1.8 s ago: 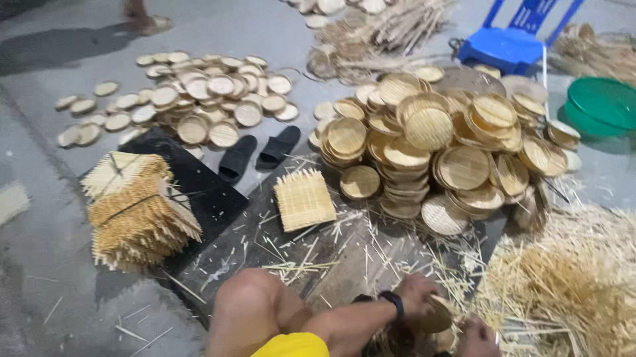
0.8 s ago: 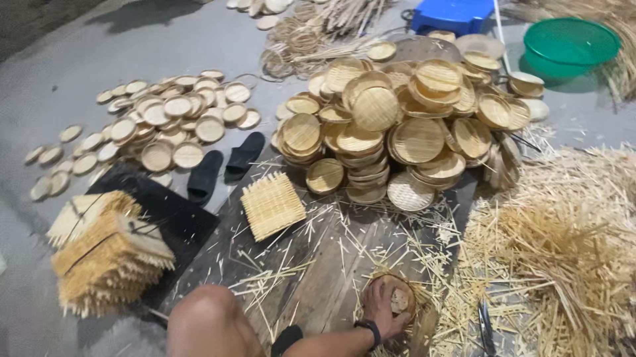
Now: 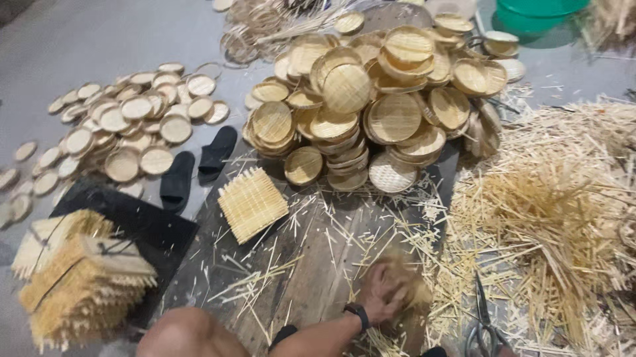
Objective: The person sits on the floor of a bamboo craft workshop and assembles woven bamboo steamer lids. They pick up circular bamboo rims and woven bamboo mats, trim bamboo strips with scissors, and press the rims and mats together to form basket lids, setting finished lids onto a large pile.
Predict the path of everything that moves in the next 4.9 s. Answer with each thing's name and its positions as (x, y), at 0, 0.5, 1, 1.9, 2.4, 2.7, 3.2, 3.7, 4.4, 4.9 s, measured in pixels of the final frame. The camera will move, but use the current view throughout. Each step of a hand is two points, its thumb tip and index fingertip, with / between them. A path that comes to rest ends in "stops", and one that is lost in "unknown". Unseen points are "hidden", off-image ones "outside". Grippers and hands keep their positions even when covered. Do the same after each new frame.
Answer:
metal scissors: (483, 322) (471, 331) (456, 313) (447, 305) (451, 310) (438, 302) (440, 302) (439, 300) stops
round woven bamboo lid: (400, 288) (395, 282) (405, 291) (399, 287) (399, 287) (388, 279) (390, 279) (393, 284) stops
left hand: (403, 295)/(408, 282) (404, 302)/(403, 267) (415, 313)/(416, 281) (404, 173)/(332, 137) (334, 124)/(262, 78) (417, 302)/(391, 262) (409, 296)/(407, 276) (416, 300)/(411, 268) (401, 294)/(413, 265) (387, 307)/(414, 283)
right hand: (466, 330)/(474, 322) (465, 336)/(475, 328) (459, 325)/(470, 315) (447, 319)/(468, 303) (445, 322)/(467, 309) (445, 319)/(455, 305) (444, 322)/(461, 318) (440, 315)/(464, 310) (441, 316)/(462, 309) (445, 322)/(462, 318)

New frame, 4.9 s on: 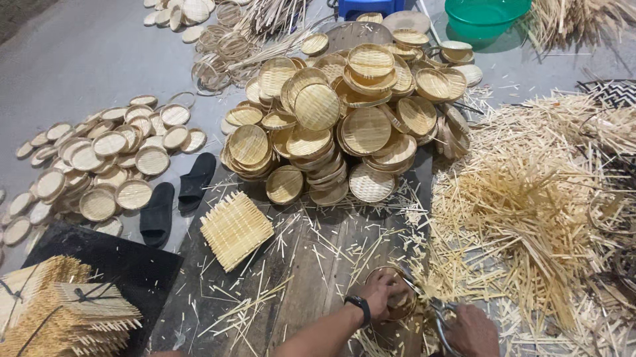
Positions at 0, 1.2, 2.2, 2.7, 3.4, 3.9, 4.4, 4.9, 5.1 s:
metal scissors: (432, 302) (430, 304) (459, 300) (472, 300) stops
round wooden mold with block handle: (394, 292) (388, 295) (377, 292) (388, 305) (370, 303) (365, 301) (376, 305) (376, 306) (384, 311)
round woven bamboo lid: (392, 294) (388, 298) (376, 296) (385, 304) (366, 305) (363, 303) (371, 296) (372, 298) (382, 305)
left hand: (387, 317)/(409, 289) (381, 320)/(405, 288) (374, 285)/(356, 261) (393, 275)/(396, 268) (355, 306)/(360, 306) (352, 309)/(357, 304) (362, 293)/(361, 288) (371, 282)/(370, 283) (379, 287)/(381, 287)
right hand: (446, 324)/(462, 319) (445, 326)/(455, 318) (459, 323)/(468, 317) (412, 302)/(412, 298) (390, 307)/(389, 310) (381, 313)/(380, 316) (374, 312)/(391, 299) (365, 309)/(394, 294) (376, 314)/(389, 305)

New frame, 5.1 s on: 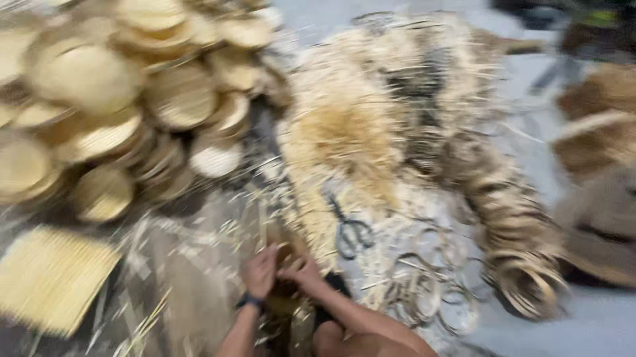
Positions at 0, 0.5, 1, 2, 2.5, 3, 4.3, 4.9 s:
round wooden mold with block handle: (285, 266) (305, 248) (306, 250) (274, 253) (274, 253) (274, 253) hidden hidden
round woven bamboo lid: (282, 262) (258, 257) hidden hidden hidden hidden hidden hidden
square woven bamboo mat: (55, 280) (55, 280) (55, 280) (55, 280) (55, 280) (55, 280) (271, 256) (264, 253)
left hand: (273, 248)/(274, 247) (245, 224)/(245, 237) (251, 183)/(251, 188) unknown
right hand: (279, 273)/(287, 259) (312, 253)/(318, 239) (319, 250)/(319, 238) unknown

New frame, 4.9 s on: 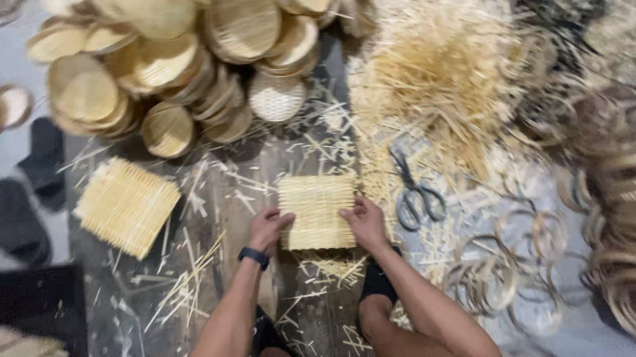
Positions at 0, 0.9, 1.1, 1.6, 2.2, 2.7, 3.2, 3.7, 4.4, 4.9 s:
square woven bamboo mat: (316, 211) (315, 231) stops
thin bamboo rim ring: hidden (508, 237) (355, 217) (314, 269) (271, 240) (300, 212) (319, 201) (324, 221) stops
left hand: (291, 217)/(282, 211) (232, 200)/(216, 191) (297, 188)/(309, 186) (282, 208)/(295, 209) (243, 192)/(258, 236) (253, 188)/(262, 202) (283, 179)/(280, 197) (294, 210)/(291, 205) (297, 210)/(291, 204) (298, 213)/(294, 207)
right hand: (341, 211)/(349, 200) (489, 215)/(490, 214) (397, 224)/(388, 228) (303, 232)/(309, 218) (263, 245)/(270, 235) (334, 188)/(321, 199) (345, 183)/(344, 200) (346, 208)/(351, 202) stops

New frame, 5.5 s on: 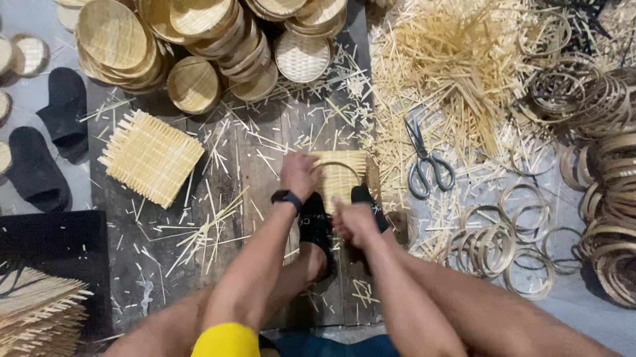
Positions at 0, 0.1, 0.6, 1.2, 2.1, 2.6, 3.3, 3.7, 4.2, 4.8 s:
metal scissors: (423, 159) (423, 159) (423, 159) (423, 159) (417, 160) (416, 184) (397, 193) (406, 190) (390, 182) (400, 181)
round wooden mold with block handle: hidden hidden hidden hidden (329, 178) (343, 175) (347, 180) (353, 183) (349, 186) (347, 183)
square woven bamboo mat: (338, 178) (341, 179) (340, 183) (340, 182) (349, 180) (359, 166) (358, 172) (364, 174) stops
thin bamboo rim ring: (335, 184) (339, 186) (336, 190) (333, 187) (333, 180) (342, 176) (344, 181) stops
left hand: (320, 172)/(317, 162) (340, 162)/(339, 153) (336, 160)/(331, 162) (334, 155)/(326, 162) (341, 191)/(313, 170) (353, 194)/(346, 162) (349, 199)/(340, 170) (344, 205)/(350, 176) (362, 196)/(357, 177) (355, 201)/(356, 183)
right hand: (336, 197)/(339, 211) (330, 205)/(329, 219) (356, 183)/(357, 189) (344, 169)/(349, 174) (419, 183)/(428, 170) (401, 202)/(406, 198) (394, 209)/(408, 203) (407, 204)/(421, 193) (399, 198)/(415, 183) (403, 195)/(417, 190)

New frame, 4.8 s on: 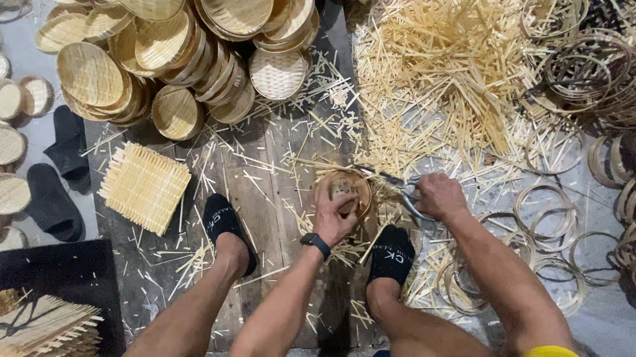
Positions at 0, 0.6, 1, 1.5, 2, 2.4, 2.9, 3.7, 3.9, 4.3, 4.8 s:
metal scissors: (403, 187) (401, 191) (396, 190) (389, 188) (383, 185) (416, 170) (421, 173) stops
round wooden mold with block handle: (344, 194) (344, 197) (339, 194) (341, 196) (342, 197) (339, 197) (348, 216) (344, 202) (347, 202) (355, 205) (361, 218)
square woven bamboo mat: (344, 196) (344, 199) (339, 196) (341, 198) (342, 199) (339, 199) (348, 213) (345, 204) (346, 204) (351, 195) (341, 202)
thin bamboo rim ring: (344, 195) (343, 198) (339, 196) (340, 197) (341, 198) (338, 198) (348, 210) (344, 203) (346, 203) (349, 196) (341, 202)
left hand: (354, 212)/(353, 194) (343, 213)/(336, 181) (352, 214)/(342, 185) (352, 212)/(346, 179) (352, 217)/(357, 191) (339, 207)/(334, 182) (338, 191)/(337, 183) (332, 215)/(336, 213) (331, 209)/(331, 208) (342, 188)/(342, 184) (327, 176)/(327, 196)
right hand: (408, 200)/(424, 194) (415, 202)/(421, 191) (409, 199)/(418, 190) (399, 202)/(415, 188) (399, 200)/(413, 188) (416, 189)/(434, 184) (362, 198)/(365, 195) (366, 206)/(365, 210) (370, 208)/(373, 212) (351, 209)/(356, 209) (363, 212)/(362, 203)

